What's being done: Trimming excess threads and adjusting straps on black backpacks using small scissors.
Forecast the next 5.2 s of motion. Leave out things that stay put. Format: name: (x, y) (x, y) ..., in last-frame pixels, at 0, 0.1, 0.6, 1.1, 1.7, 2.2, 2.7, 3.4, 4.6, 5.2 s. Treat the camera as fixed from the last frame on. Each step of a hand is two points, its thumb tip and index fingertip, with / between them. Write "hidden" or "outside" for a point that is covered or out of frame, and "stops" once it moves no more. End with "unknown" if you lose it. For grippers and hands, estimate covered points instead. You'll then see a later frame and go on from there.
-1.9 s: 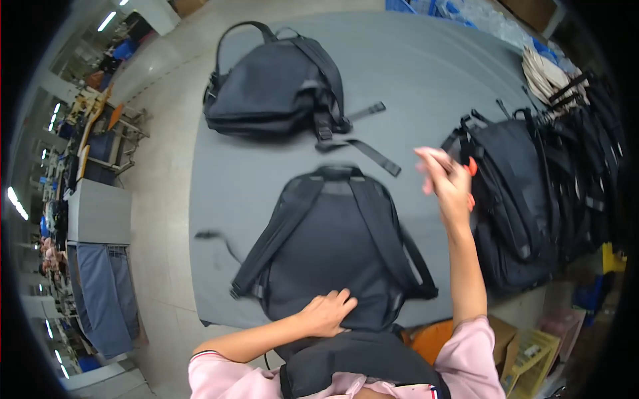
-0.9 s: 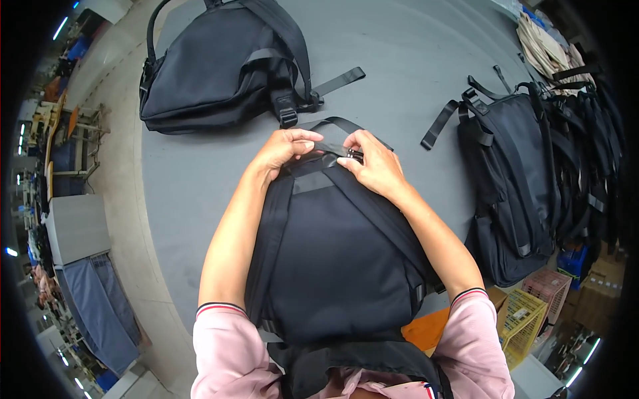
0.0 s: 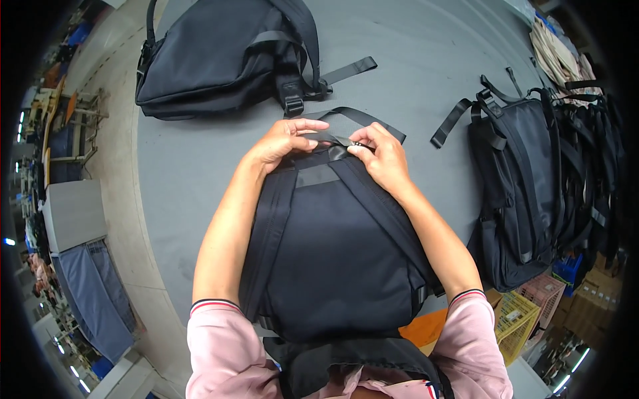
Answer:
small thread scissors with orange cord: (352, 144) (349, 139) (347, 137) (341, 139) (360, 149) (363, 152) (352, 151) (355, 143) (361, 153) (367, 142)
left hand: (317, 140)/(325, 127) (313, 144)/(323, 131) (321, 129)/(323, 135) (333, 129)/(333, 131) (335, 130)/(336, 133) (335, 131)/(336, 134) (337, 130)/(336, 135) (329, 124)/(334, 130) (342, 128)/(342, 129) (310, 102)/(329, 122)
right hand: (350, 148)/(354, 139) (344, 144)/(347, 133) (330, 150)/(334, 146) (332, 150)/(337, 141) (363, 157)/(364, 142) (357, 162)/(358, 148) (360, 157)/(357, 144) (340, 150)/(342, 135) (369, 161)/(365, 146) (367, 148)/(367, 138)

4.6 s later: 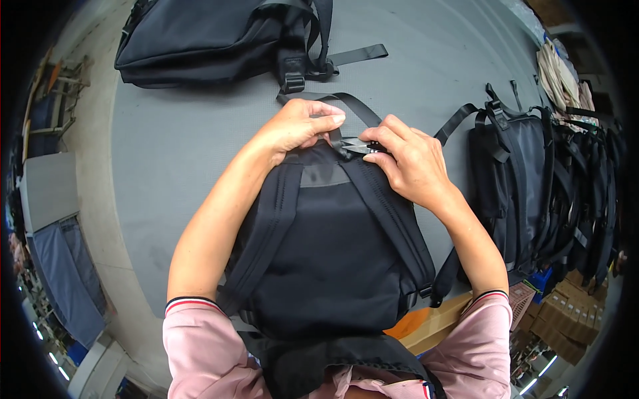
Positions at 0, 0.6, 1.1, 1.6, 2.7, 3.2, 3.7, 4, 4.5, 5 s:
black backpack: (329, 244) (327, 243) (327, 238) (335, 240) (334, 241) (330, 243) (327, 243) (332, 242) (329, 255) (331, 262)
small thread scissors with orange cord: (365, 147) (373, 135) (317, 103) (341, 107) (399, 162) (397, 173) (398, 187) (441, 282) (418, 237) (354, 252)
left hand: (347, 116)/(344, 117) (315, 82)/(330, 107) (306, 138)/(285, 125) (314, 139)/(315, 133) (295, 178)/(284, 162) (297, 207)/(280, 191) (303, 209)/(282, 193) (254, 291)/(242, 277) (258, 195)/(264, 195) (275, 173)/(291, 167)
right hand: (373, 155)/(372, 139) (373, 142)/(375, 130) (317, 114)/(315, 102) (330, 130)/(332, 118) (375, 168)/(387, 157) (374, 175)/(389, 163) (382, 192)/(396, 173) (420, 304)/(440, 284) (392, 237)/(396, 223) (328, 255)/(342, 244)

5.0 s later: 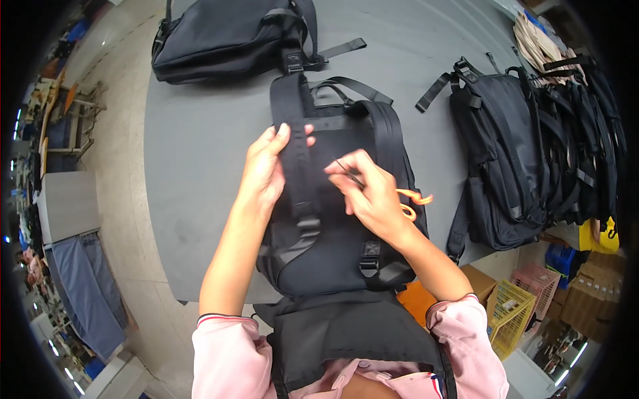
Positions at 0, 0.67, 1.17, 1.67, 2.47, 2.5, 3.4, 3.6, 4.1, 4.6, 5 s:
black backpack: (337, 199) (330, 224) (338, 230) (334, 233) (337, 225) (337, 226) (337, 238) (337, 239) (337, 232) (349, 226) (354, 243)
small thread scissors with orange cord: (352, 178) (366, 216) (374, 257) (346, 249) (318, 237) (317, 236) (349, 263) (351, 262) (351, 267) (355, 262) (356, 264)
left hand: (285, 122)/(298, 123) (326, 252)/(321, 230) (329, 250)/(317, 246) (332, 260)/(323, 249) (305, 294)/(315, 278) (308, 305)/(312, 280) (339, 289)/(327, 253) (338, 290)/(324, 254) (337, 287)/(322, 250) (330, 272)/(323, 248) (319, 271)/(316, 253)
right hand: (331, 181)/(342, 171) (335, 215)/(325, 195) (355, 265)/(361, 251) (346, 250)/(351, 241) (301, 248)/(289, 232) (300, 251)/(287, 235) (350, 268)/(355, 255) (353, 265)/(356, 256) (346, 271)/(355, 259) (347, 266)/(355, 252) (338, 258)/(346, 263)

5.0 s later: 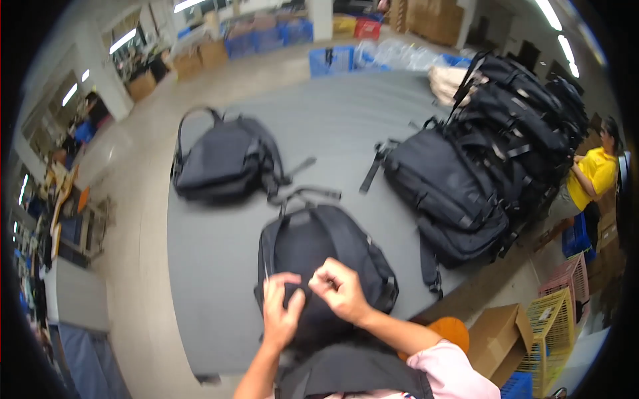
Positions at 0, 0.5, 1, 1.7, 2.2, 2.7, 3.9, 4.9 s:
black backpack: (321, 271) (315, 279) (313, 277) (292, 283) (291, 282) (295, 281) (298, 282) (305, 279)
small thread scissors with orange cord: (326, 283) (326, 295) (296, 321) (301, 332) (282, 322) (289, 325) (299, 323) (334, 312)
left hand: (302, 295)/(298, 283) (284, 278)/(299, 275) (310, 264)/(317, 263) (259, 315)/(263, 315) (265, 318)/(271, 318) (267, 319)/(275, 319) (283, 327)/(286, 320) (196, 286)/(197, 281)
right hand: (311, 281)/(319, 284) (311, 290)/(305, 281) (301, 325)/(291, 309) (295, 329)/(290, 320) (285, 326)/(284, 316) (292, 330)/(291, 322) (306, 326)/(301, 316) (330, 318)/(333, 307)

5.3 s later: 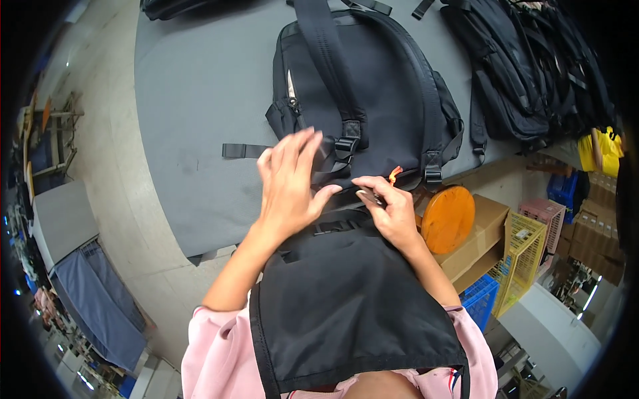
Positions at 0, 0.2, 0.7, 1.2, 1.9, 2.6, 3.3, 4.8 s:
black backpack: (362, 100) (362, 100) (364, 101) (385, 116) (379, 126) (378, 129) (380, 129) (287, 130)
small thread scissors with orange cord: (372, 197) (373, 194) (364, 210) (428, 200) (429, 204) (428, 218) (436, 210) (425, 210)
left hand: (333, 183)/(320, 143) (319, 168)/(314, 138) (306, 161)/(318, 151) (401, 144)/(396, 147) (391, 164)/(389, 163) (404, 181)/(405, 177) (404, 178)/(406, 173) (203, 177)/(164, 157)
right hand: (361, 196)/(358, 180) (359, 192)/(355, 180) (358, 208)/(353, 189) (394, 190)/(419, 185) (415, 202)/(420, 193) (417, 220)/(423, 212) (440, 219)/(442, 203) (416, 200)/(419, 194)

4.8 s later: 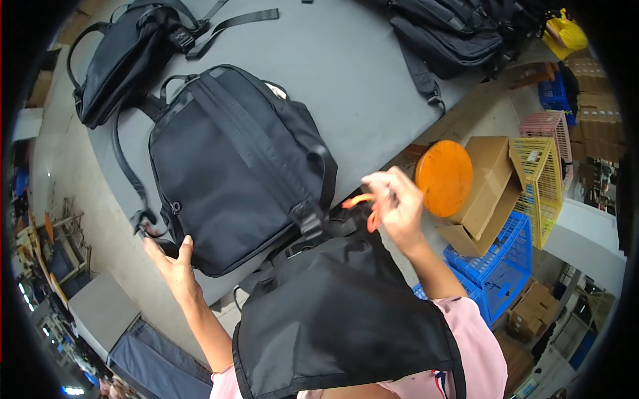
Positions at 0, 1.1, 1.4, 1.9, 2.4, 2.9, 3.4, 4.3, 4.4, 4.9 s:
black backpack: (238, 170) (238, 168) (238, 175) (245, 175) (289, 162) (293, 167) (291, 167) (281, 168) stops
small thread scissors with orange cord: (383, 195) (398, 94) (368, 197) (355, 211) (392, 194) (389, 201) (383, 172) (389, 185) stops
left hand: (183, 238)/(150, 233) (292, 131)/(291, 107) (292, 178)/(303, 143) (300, 194)/(308, 182) (346, 146)/(366, 142) (360, 149)/(342, 150) (364, 152)/(344, 152) (356, 150)/(336, 151) unknown
right hand: (370, 188)/(370, 182) (376, 99)/(373, 86) (350, 193)/(347, 196) (327, 225)/(332, 212) (356, 206)/(366, 178) (366, 202)/(371, 183) (377, 182)/(370, 171) (392, 194)/(393, 179) (392, 193)/(393, 178) (383, 194)/(386, 178)

